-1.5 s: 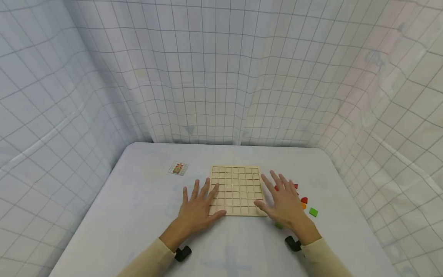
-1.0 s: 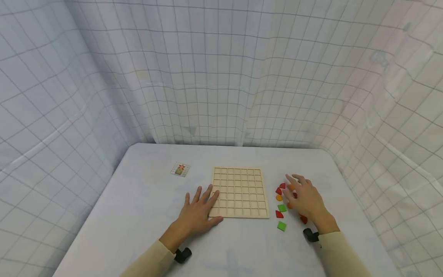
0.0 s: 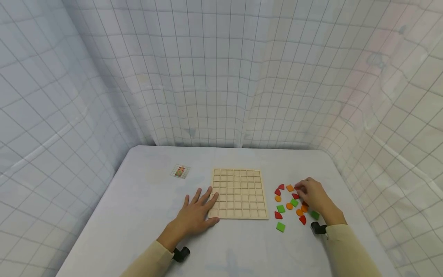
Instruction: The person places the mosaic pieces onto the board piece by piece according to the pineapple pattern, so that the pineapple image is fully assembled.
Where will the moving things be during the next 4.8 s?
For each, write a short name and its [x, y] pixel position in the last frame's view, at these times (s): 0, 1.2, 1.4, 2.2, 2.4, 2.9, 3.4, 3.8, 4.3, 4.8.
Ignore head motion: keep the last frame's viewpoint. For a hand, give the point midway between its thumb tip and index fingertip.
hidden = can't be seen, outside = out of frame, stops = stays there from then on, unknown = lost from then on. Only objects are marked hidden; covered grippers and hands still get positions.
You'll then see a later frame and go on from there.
red triangle tile: [297, 189] [271, 178] [263, 177] [240, 177] [238, 177] stops
right hand: [288, 191] [263, 180] [255, 179] [231, 178] [230, 178] [228, 179] [228, 180] [230, 179] [243, 177] [261, 180]

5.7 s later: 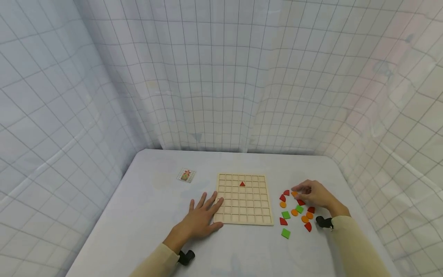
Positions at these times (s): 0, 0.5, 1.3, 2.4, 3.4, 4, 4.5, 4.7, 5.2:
orange square tile: [295, 193] [295, 193] [291, 190] [259, 185] [247, 190] [243, 189] stops
right hand: [286, 194] [285, 195] [281, 190] [252, 187] [239, 189] [236, 190] stops

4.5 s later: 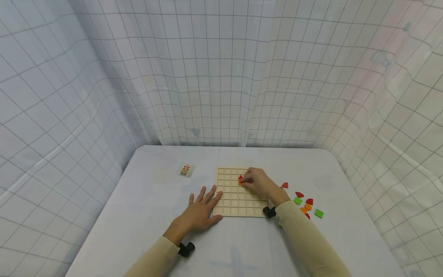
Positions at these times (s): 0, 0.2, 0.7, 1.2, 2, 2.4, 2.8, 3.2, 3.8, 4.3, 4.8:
right hand: [234, 184] [234, 183] [234, 183] [234, 183] [238, 182] [252, 178] [265, 180] [273, 184] [275, 186] [274, 184] [272, 182]

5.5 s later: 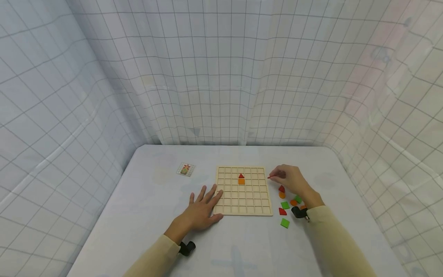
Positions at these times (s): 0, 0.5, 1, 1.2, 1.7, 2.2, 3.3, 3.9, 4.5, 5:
red quarter-circle tile: [271, 177] [263, 177] [253, 181] [251, 182] stops
right hand: [263, 179] [254, 179] [245, 182] [243, 183] [243, 184] [243, 183] [238, 180] [241, 180] [268, 183] [275, 190]

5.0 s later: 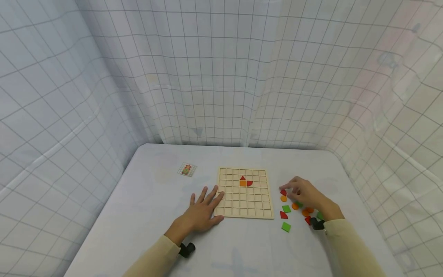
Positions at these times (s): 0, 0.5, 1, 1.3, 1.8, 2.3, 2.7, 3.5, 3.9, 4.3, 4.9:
red quarter-circle tile: [283, 192] [281, 193] [277, 191] [275, 190] [270, 186] [255, 185] [245, 183] [236, 182] stops
right hand: [276, 192] [272, 193] [270, 194] [268, 192] [262, 189] [248, 187] [238, 184] [228, 182] [229, 184] [230, 188] [231, 188]

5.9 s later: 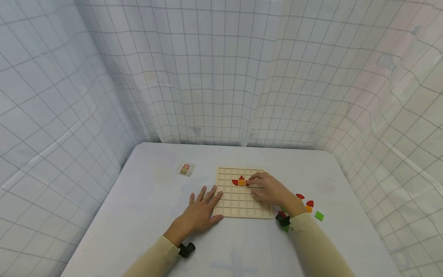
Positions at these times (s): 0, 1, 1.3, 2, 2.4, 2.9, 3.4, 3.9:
orange round tile: [281, 200] [281, 200] [281, 200] [280, 200] [273, 195] [262, 192] [251, 192] [246, 191]
right hand: [242, 188] [279, 202] [280, 202] [270, 200] [265, 196] [252, 192] [242, 192] [238, 192]

